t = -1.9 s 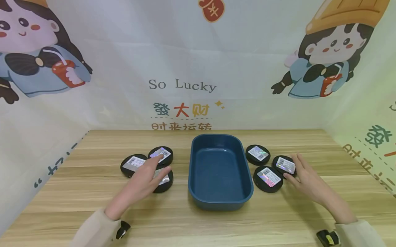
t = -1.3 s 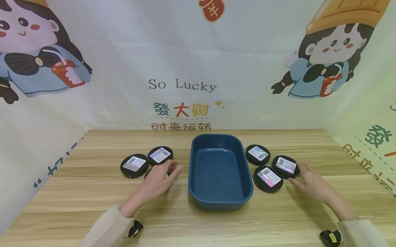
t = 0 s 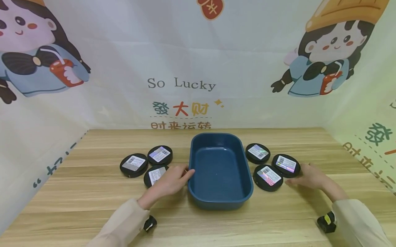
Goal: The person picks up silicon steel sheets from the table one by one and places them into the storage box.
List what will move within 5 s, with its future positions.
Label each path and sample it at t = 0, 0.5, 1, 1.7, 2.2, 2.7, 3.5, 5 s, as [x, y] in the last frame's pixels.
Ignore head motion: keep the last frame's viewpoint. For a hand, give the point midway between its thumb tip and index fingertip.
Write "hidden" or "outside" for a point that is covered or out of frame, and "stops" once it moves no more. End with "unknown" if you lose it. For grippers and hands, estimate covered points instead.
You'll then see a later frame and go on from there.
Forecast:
black round disc with label: [286, 165] [286, 165] [285, 165] [287, 166] [294, 163] [287, 157] [271, 152] [232, 146]
right hand: [281, 174] [280, 170] [278, 167] [279, 169] [284, 165] [278, 157] [262, 152] [225, 146]

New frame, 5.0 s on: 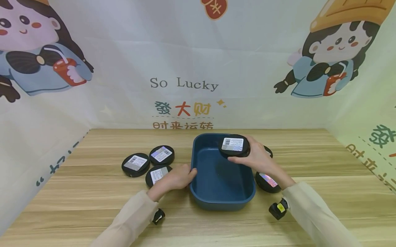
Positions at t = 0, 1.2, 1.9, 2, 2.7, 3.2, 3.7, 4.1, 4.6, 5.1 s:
black round disc with label: [234, 146] [224, 143] [217, 149] [218, 150] [217, 155] stops
right hand: [227, 146] [216, 144] [213, 148] [213, 149] [214, 153] [215, 159] [216, 161] [217, 160] [220, 157] [222, 147]

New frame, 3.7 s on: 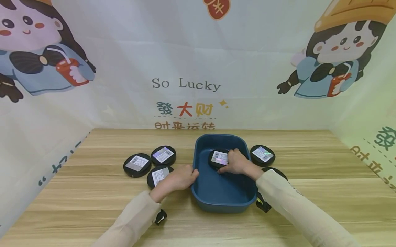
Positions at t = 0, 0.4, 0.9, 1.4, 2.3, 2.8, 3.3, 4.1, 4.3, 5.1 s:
black round disc with label: [278, 173] [278, 173] [278, 173] [278, 173] [278, 173] [278, 173] [278, 173] [278, 173] [278, 173] [274, 180]
right hand: [217, 161] [219, 161] [221, 158] [224, 148] [244, 148] [256, 155] [262, 161] [266, 174] [265, 177] [263, 179]

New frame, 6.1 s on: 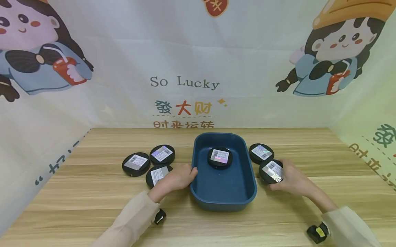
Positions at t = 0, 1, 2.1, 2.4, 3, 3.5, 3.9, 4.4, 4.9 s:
black round disc with label: [273, 172] [272, 164] [267, 161] [264, 158] [251, 155] [241, 153] [235, 151] [229, 148] [226, 149]
right hand: [263, 171] [261, 162] [256, 159] [254, 157] [243, 153] [233, 151] [228, 149] [223, 146] [220, 147]

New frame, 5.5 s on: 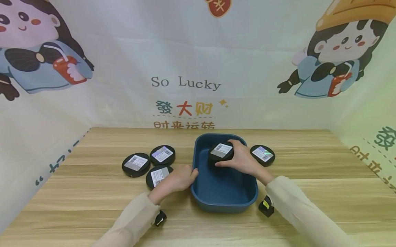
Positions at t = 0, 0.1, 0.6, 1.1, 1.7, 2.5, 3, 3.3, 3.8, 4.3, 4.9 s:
right hand: [216, 149] [216, 150] [215, 151] [216, 153] [215, 154] [216, 152] [217, 152] [219, 151] [221, 148] [231, 142] [248, 144]

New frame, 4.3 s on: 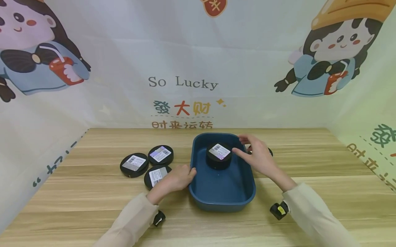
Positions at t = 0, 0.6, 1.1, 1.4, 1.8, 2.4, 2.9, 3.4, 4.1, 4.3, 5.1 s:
black round disc with label: [260, 152] [260, 152] [260, 152] [260, 152] [260, 152] [259, 153] [259, 153] [260, 149] [262, 145] [262, 144] [250, 142]
right hand: [229, 142] [246, 143] [255, 149] [256, 153] [254, 159] [254, 155] [253, 154] [253, 149] [253, 145] [253, 144] [241, 143]

